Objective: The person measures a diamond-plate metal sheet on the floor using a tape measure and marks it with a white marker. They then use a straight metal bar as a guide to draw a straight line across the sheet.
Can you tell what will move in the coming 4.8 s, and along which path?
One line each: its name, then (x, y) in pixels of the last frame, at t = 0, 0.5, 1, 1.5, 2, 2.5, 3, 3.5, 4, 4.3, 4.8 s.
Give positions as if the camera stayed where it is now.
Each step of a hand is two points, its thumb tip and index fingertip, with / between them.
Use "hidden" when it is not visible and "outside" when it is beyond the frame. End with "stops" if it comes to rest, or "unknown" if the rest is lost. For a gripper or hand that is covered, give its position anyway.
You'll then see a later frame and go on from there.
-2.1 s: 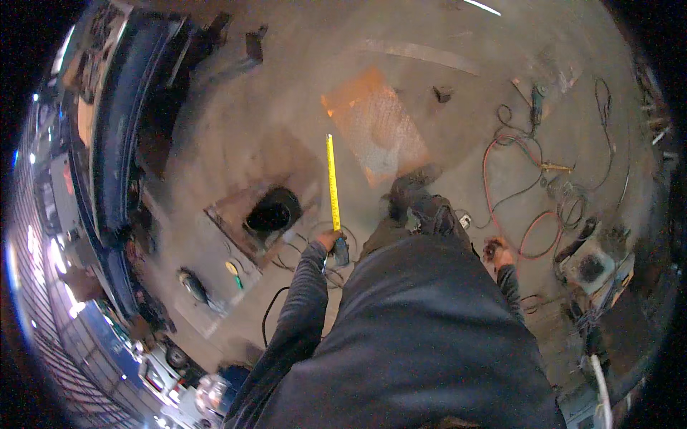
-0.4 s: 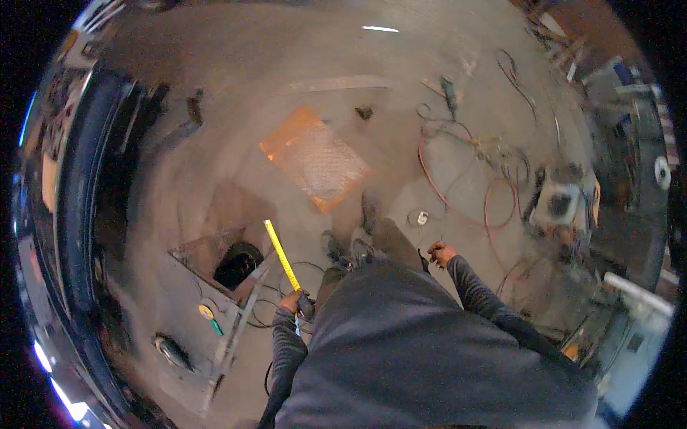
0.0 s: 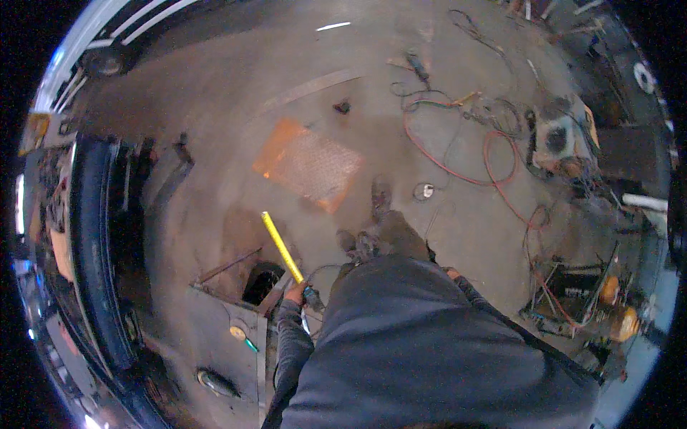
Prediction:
tape measure with yellow blade: (310, 295) (298, 238) (347, 132) (453, 133) (406, 131) (418, 191) (465, 187) (495, 164) (517, 262) (536, 289) (542, 271)
white marker pen with black cap: (305, 323) (303, 263) (359, 156) (455, 139) (501, 226) (513, 317) (547, 272) (612, 176) (586, 167) (579, 162) (596, 159)
left hand: (302, 283)/(308, 289) (284, 219)/(294, 222) (341, 113)/(350, 117) (453, 106)/(457, 118) (412, 115)/(414, 123) (422, 194)/(416, 198) (472, 181)/(467, 184) (500, 150)/(496, 153) (514, 251)/(511, 255) (534, 283)/(530, 283) (535, 266)/(536, 265)
right hand: (434, 277)/(432, 274) (440, 224)/(434, 225) (437, 151)/(432, 153) (433, 148)/(428, 153) (485, 231)/(478, 229) (499, 315)/(496, 311) (532, 280)/(531, 277) (608, 186)/(608, 184) (587, 172)/(588, 171) (579, 168)/(580, 166) (584, 164)/(581, 163)

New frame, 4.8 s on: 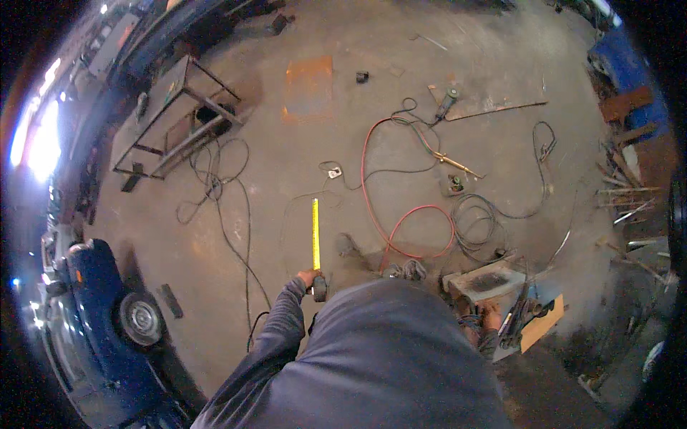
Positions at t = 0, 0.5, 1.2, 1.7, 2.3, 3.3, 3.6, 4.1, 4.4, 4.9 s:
tape measure with yellow blade: (319, 286) (289, 281) (296, 281) (262, 241) (214, 173) (230, 71) (237, 56) (243, 50) (241, 48) (250, 42)
left hand: (319, 271)/(324, 276) (282, 269)/(287, 274) (296, 276)/(295, 278) (258, 230)/(263, 237) (217, 160)/(221, 164) (240, 64)/(239, 69) (248, 50)/(247, 55) (252, 45)/(250, 49) (251, 43)/(250, 47) (261, 37)/(260, 41)
right hand: (487, 303)/(486, 301) (445, 280)/(449, 280) (374, 171)/(375, 171) (368, 181)/(370, 185) (306, 131)/(310, 131) (307, 94)/(306, 95) (273, 113)/(275, 111) (262, 112)/(263, 112) (267, 102)/(267, 103) (284, 96)/(284, 96)

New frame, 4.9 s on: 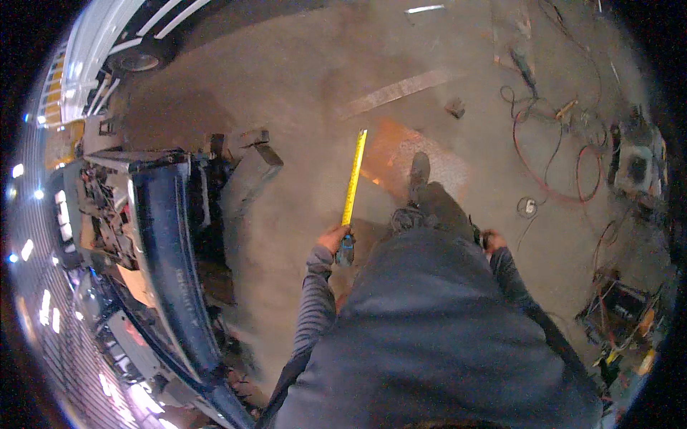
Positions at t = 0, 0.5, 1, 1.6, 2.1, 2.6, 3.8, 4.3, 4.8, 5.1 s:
tape measure with yellow blade: (346, 248) (312, 181) (269, 152) (264, 155) (263, 149) (260, 165) (264, 167) (260, 162) (262, 153) (279, 152)
left hand: (346, 225)/(349, 230) (326, 163)/(327, 170) (285, 143)/(284, 149) (275, 154)/(277, 155) (274, 146)/(275, 149) (263, 168)/(269, 168) (267, 168)/(273, 168) (265, 164)/(268, 163) (273, 153)/(275, 155) (293, 151)/(292, 152)
right hand: (484, 233)/(478, 233) (425, 187)/(421, 183) (355, 207)/(357, 202) (328, 224)/(333, 219) (325, 217)/(333, 212) (327, 217)/(332, 217) (350, 222)/(354, 226) (322, 212)/(327, 213) (332, 227)/(332, 231) (343, 230)/(344, 234)

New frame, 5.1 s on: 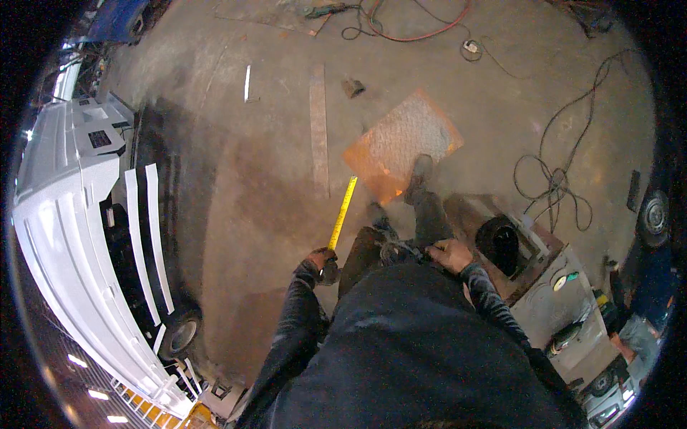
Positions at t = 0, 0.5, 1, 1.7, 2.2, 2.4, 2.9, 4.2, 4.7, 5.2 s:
tape measure with yellow blade: (328, 269) (358, 201) (375, 169) (381, 133) (368, 137) (349, 148) (337, 155) (346, 152) (339, 153) (345, 156)
small white chalk stick: hidden hidden (363, 159) hidden hidden hidden (384, 185) (390, 171) (390, 146) (377, 138)
left hand: (333, 256)/(334, 258) (359, 195)/(361, 195) (378, 165)/(379, 165) (386, 126)/(384, 125) (373, 130)/(372, 129) (356, 142)/(353, 141) (335, 159)/(332, 160) (344, 157)/(342, 158) (337, 155)/(336, 156) (344, 161)/(341, 163)
right hand: (428, 251)/(433, 251) (392, 172)/(388, 168) (366, 164)/(362, 155) (377, 191)/(373, 184) (391, 190)/(388, 181) (393, 189)/(391, 182) (390, 188)/(388, 183) (392, 175)/(392, 170) (392, 150)/(395, 148) (377, 140)/(380, 137)

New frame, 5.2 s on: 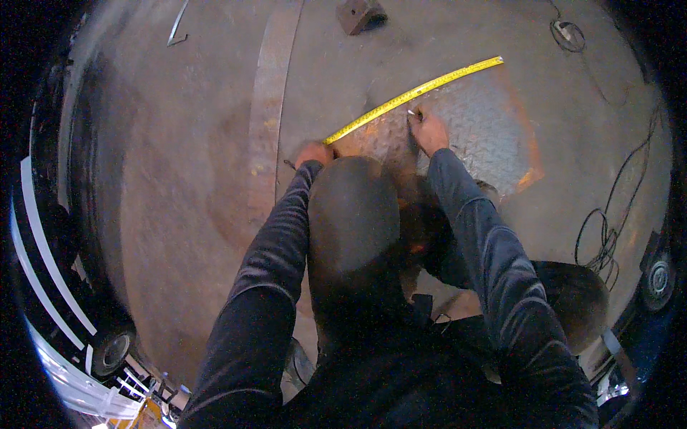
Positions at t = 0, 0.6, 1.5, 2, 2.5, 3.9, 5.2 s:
right hand: (411, 116)/(417, 113) (406, 111)/(412, 105) (404, 112)/(412, 108) (405, 112)/(412, 108) (403, 112)/(411, 108) (404, 108)/(406, 101) (402, 111)/(409, 106)

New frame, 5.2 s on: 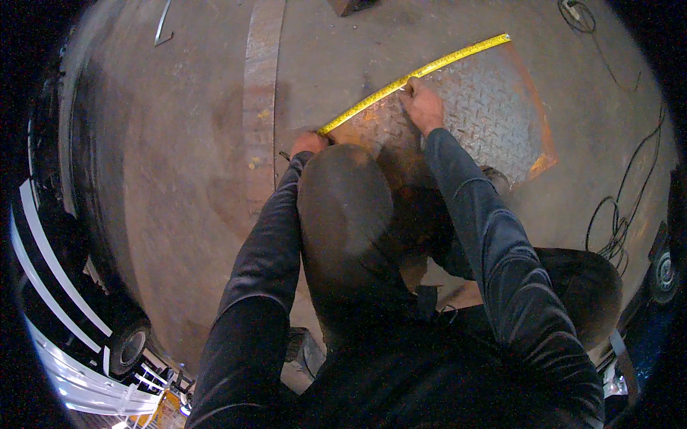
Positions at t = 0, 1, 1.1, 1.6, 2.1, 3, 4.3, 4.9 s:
tape measure with yellow blade: (325, 131) (331, 131) (330, 131) (329, 132) (330, 132) (330, 155) (463, 160) (424, 217)
small white chalk stick: (407, 88) (416, 91) (411, 90) (411, 89) (469, 123) (623, 308) (643, 350) (661, 294)
left hand: (322, 139)/(315, 140) (326, 137)/(321, 142) (325, 137)/(320, 143) (325, 139)/(320, 143) (328, 141)/(320, 142) (329, 132)/(321, 133) (496, 141)/(485, 143) (447, 205)/(443, 196)
right hand: (402, 95)/(409, 89) (414, 94)/(419, 91) (409, 94)/(414, 90) (408, 94)/(414, 90) (406, 93)/(403, 87) (623, 322)/(625, 320) (633, 364)/(638, 353) (651, 315)/(655, 304)

